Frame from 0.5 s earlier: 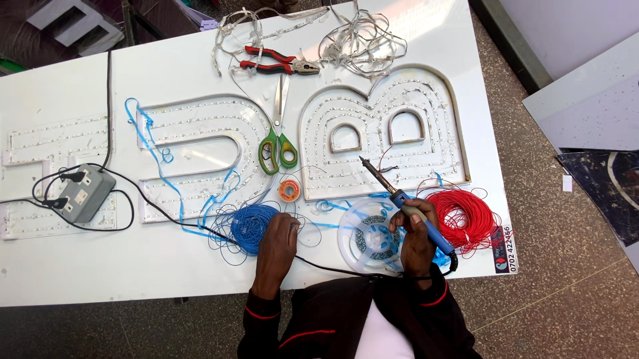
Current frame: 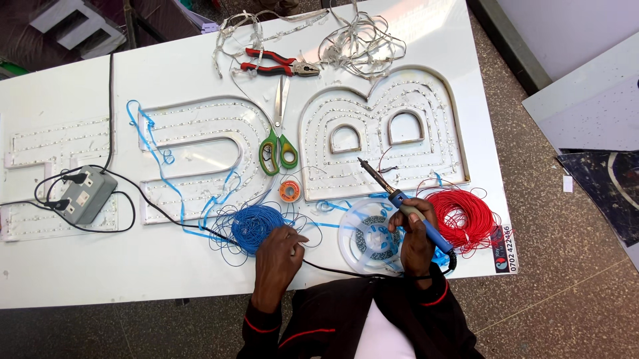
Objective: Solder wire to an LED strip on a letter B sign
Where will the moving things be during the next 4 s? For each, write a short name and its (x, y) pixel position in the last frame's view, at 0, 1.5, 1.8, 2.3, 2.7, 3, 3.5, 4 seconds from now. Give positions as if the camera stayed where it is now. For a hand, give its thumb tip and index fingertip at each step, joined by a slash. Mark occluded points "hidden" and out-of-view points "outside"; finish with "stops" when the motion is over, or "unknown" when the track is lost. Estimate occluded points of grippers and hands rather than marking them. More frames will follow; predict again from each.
blue-handled soldering iron: (402, 202) (390, 168) (388, 171) (381, 175) (378, 173) stops
left hand: (295, 243)/(306, 246) (320, 151)/(319, 154) (319, 163)/(319, 161) (318, 162)/(317, 163) (319, 163)/(319, 162) stops
right hand: (414, 214)/(406, 203) (400, 170)/(396, 164) (401, 168)/(396, 169) (390, 169)/(384, 171) (388, 166)/(381, 169) stops

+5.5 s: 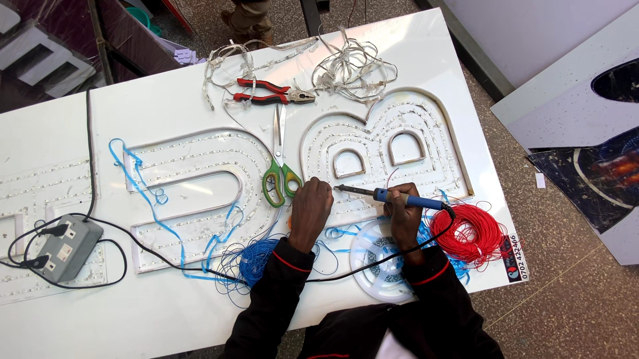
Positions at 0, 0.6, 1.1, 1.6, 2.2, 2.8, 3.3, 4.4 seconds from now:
blue-handled soldering iron: (386, 196) (388, 196) (391, 195) (393, 196) (392, 196) (396, 197) (397, 195) (348, 179)
right hand: (396, 191)/(389, 192) (397, 192)/(390, 192) (401, 192)/(392, 191) (403, 192)/(394, 192) (403, 193)/(395, 191) (407, 193)/(397, 192) (408, 191)/(399, 190) (335, 193)/(339, 191)

